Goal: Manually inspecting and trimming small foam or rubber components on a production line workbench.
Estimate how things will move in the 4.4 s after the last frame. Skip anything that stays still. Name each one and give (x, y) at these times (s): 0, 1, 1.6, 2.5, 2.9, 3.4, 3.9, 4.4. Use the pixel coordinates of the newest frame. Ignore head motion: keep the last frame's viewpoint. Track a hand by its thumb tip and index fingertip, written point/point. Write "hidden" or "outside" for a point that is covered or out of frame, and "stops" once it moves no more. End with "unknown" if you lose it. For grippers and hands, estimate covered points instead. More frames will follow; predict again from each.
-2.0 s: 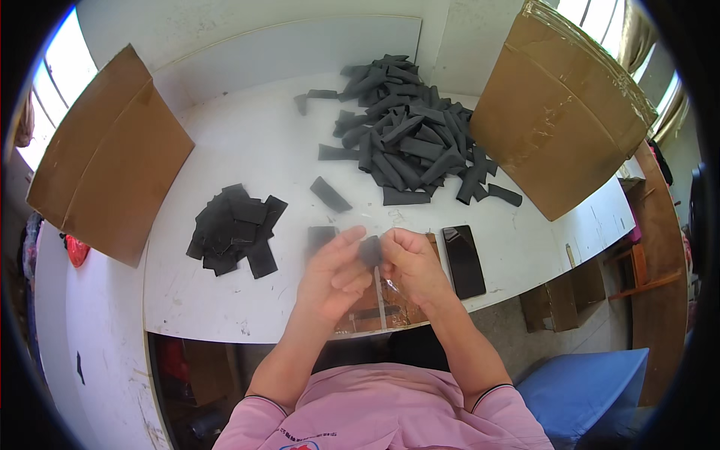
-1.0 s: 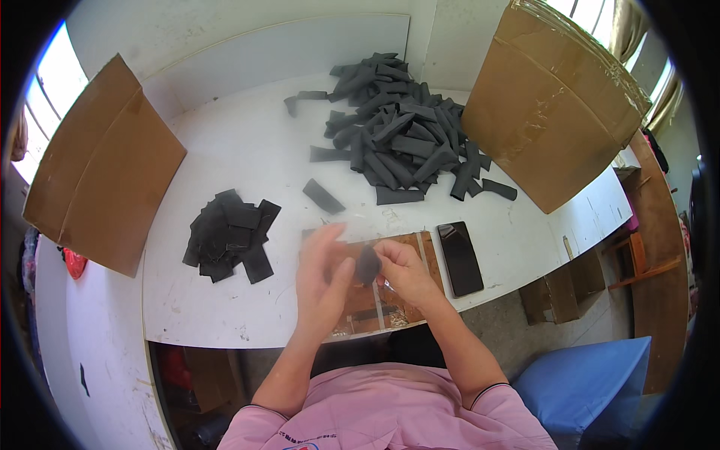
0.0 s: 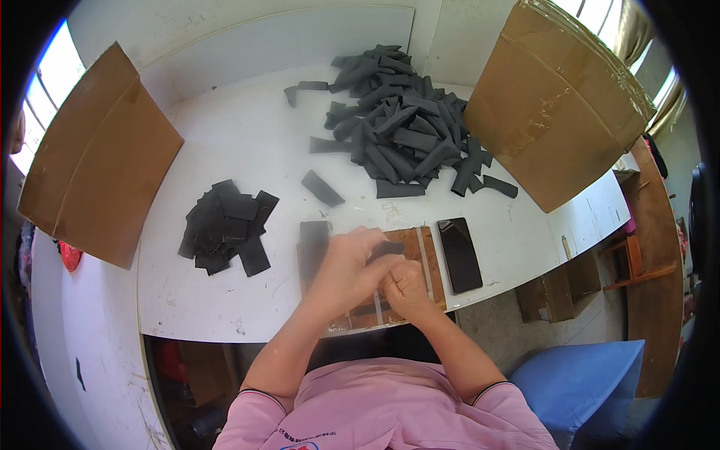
dark grey fabric sleeve: (386, 250) (354, 252) hidden hidden hidden hidden hidden hidden
dark grey fabric sleeve: (314, 247) hidden (314, 247) (351, 302) (395, 302) (398, 300) (392, 297) (382, 302)
left hand: (390, 259)/(385, 257) (339, 238)/(343, 233) (315, 250)/(285, 232) (323, 302)/(324, 288) (371, 315)/(369, 310) (391, 307)/(378, 285) (379, 303)/(376, 292) (368, 306)/(367, 303)
right hand: (376, 271)/(371, 269) (360, 274)/(376, 276) (400, 256)/(399, 262) (346, 357)/(361, 295) (392, 307)/(396, 303) (406, 303)/(407, 292) (409, 307)/(406, 291) (400, 312)/(400, 295)

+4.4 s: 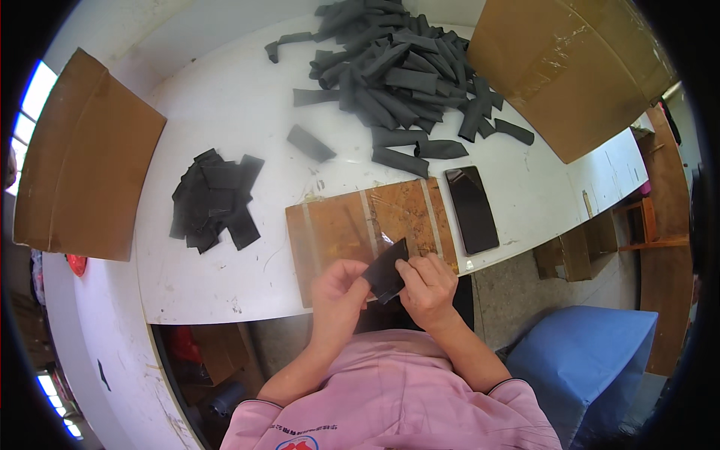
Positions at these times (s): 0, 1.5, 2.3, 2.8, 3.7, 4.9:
dark grey fabric sleeve: (386, 271) (366, 258) (372, 279) (372, 268) (342, 230) (360, 222)
left hand: (369, 276)/(368, 272) (357, 291)/(352, 257) (357, 304)/(359, 271) (368, 287)/(360, 262) (303, 211)/(336, 179) (348, 220)/(338, 190)
right hand: (409, 280)/(407, 262) (370, 281)/(368, 274) (378, 281)/(378, 290) (382, 276)/(382, 275) (352, 210)/(365, 220) (361, 199)/(364, 213)

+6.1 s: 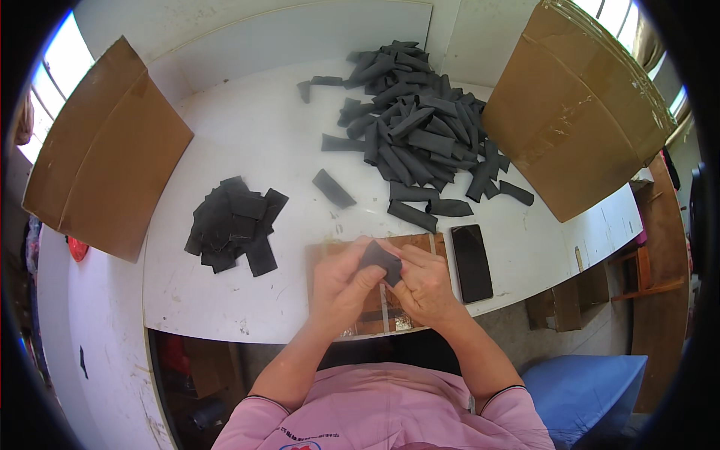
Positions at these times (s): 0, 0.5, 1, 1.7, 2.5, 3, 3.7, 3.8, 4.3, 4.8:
dark grey fabric sleeve: (381, 262) (390, 268) (396, 272) (367, 256) (346, 254) (327, 245) (331, 257) (327, 255) (353, 167) (353, 167)
left hand: (383, 270)/(392, 261) (398, 274)/(395, 268) (389, 267)/(390, 253) (331, 248)/(346, 243) (351, 252)/(347, 249) (321, 237)/(322, 235) (315, 246)/(319, 237) (307, 244)/(312, 234) (285, 184)/(280, 176) (284, 213)/(283, 211)
right hand: (381, 281)/(379, 267) (379, 285)/(377, 280) (383, 278)/(386, 271) (373, 276)/(389, 275) (356, 273)/(371, 273) (345, 269)/(359, 267) (350, 283)/(362, 275) (356, 287)/(368, 278) (393, 282)/(399, 280) (391, 285)/(398, 286)

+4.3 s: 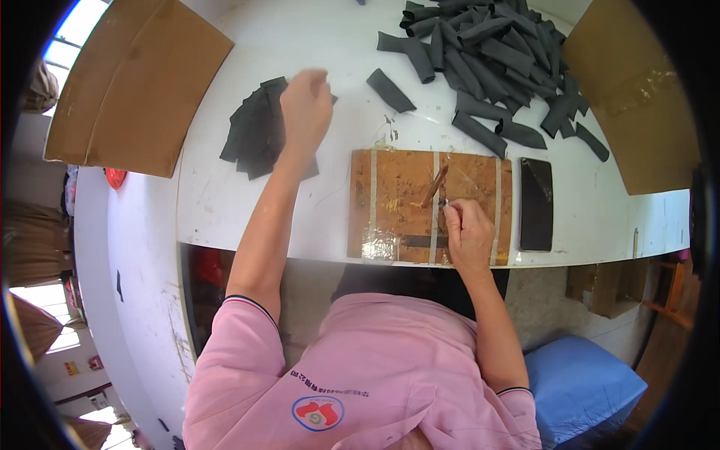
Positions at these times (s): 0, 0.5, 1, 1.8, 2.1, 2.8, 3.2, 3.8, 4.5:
dark grey fabric sleeve: (323, 107) (326, 108) (405, 256) (457, 253) (460, 250) (453, 247) (453, 247) (429, 262) (406, 252)
left hand: (329, 81)/(324, 72) (329, 115)/(328, 113) (403, 229)/(402, 226) (434, 252)/(429, 229) (441, 267)/(442, 255) (434, 264)/(435, 261) (430, 254)/(431, 253) (426, 256)/(425, 252) (400, 248)/(398, 227)
right hand: (448, 209)/(456, 208) (445, 212)/(452, 215) (433, 259)/(424, 251) (458, 252)/(470, 246) (468, 259)/(471, 247) (458, 256)/(462, 244) (457, 257)/(461, 246) (434, 268)/(445, 252) (420, 253)/(415, 262)

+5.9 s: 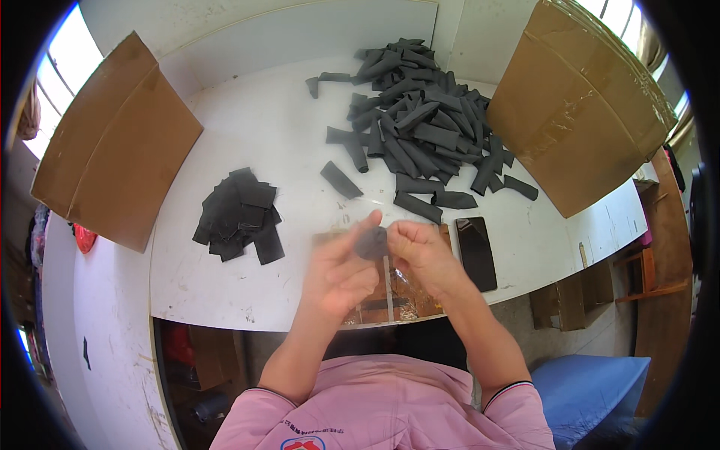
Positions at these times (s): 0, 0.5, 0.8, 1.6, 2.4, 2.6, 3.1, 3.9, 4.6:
dark grey fabric sleeve: (372, 242) (371, 241) (388, 245) (387, 246) (371, 244) (372, 241) (377, 250) (401, 245) (422, 194)
dark grey fabric sleeve: (268, 245) (268, 245) (268, 245) (268, 245) (268, 245) (268, 245) (268, 245) (268, 245) (312, 246)
left hand: (349, 231)/(374, 212) (346, 232)/(360, 218) (376, 248)/(379, 229) (408, 259)/(403, 250) (341, 229)/(352, 224) (344, 225)/(353, 221) (360, 238)/(362, 235) (368, 242)/(365, 244) (302, 260)/(300, 259)
right hand: (387, 229)/(386, 245) (379, 233)/(380, 249) (392, 241)/(394, 240) (390, 265)/(387, 260) (375, 263)/(388, 262) (377, 264)/(391, 265) (377, 267)/(385, 264) (389, 263)/(395, 258) (365, 301)/(365, 294)

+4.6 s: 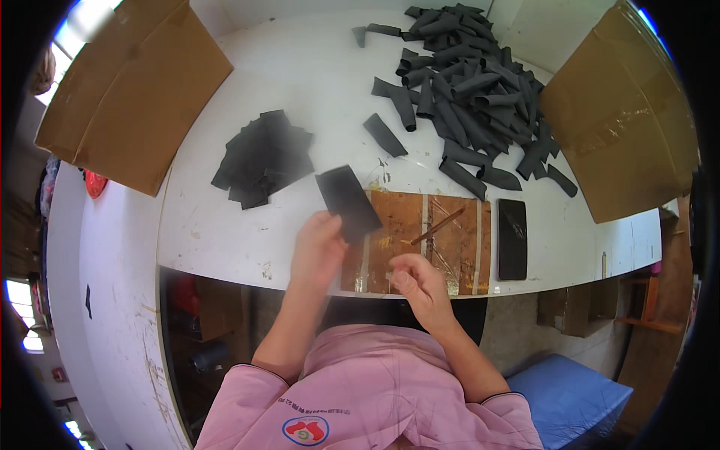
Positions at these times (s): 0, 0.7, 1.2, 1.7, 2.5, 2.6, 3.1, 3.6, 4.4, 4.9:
dark grey fabric sleeve: (476, 167) (503, 117) stops
dark grey fabric sleeve: (348, 204) (424, 261) (443, 262) (433, 266) (419, 263) (422, 258) (408, 272) (407, 263) (423, 263) (419, 332)
left hand: (335, 218)/(332, 217) (404, 252)/(413, 239) (422, 277)/(418, 265) (417, 271)/(414, 270) (407, 272)/(406, 268) (410, 277)/(410, 271) (395, 269)/(394, 262) (391, 267)/(391, 250) (412, 272)/(410, 265) (413, 320)/(434, 275)
right hand: (400, 273)/(400, 265) (428, 268)/(431, 257) (440, 267)/(450, 266) (445, 276)/(448, 269) (408, 306)/(423, 283) (413, 297)/(426, 281) (418, 270)/(420, 265) (415, 273)/(408, 273) (435, 273)/(437, 275) (439, 289)/(440, 293)

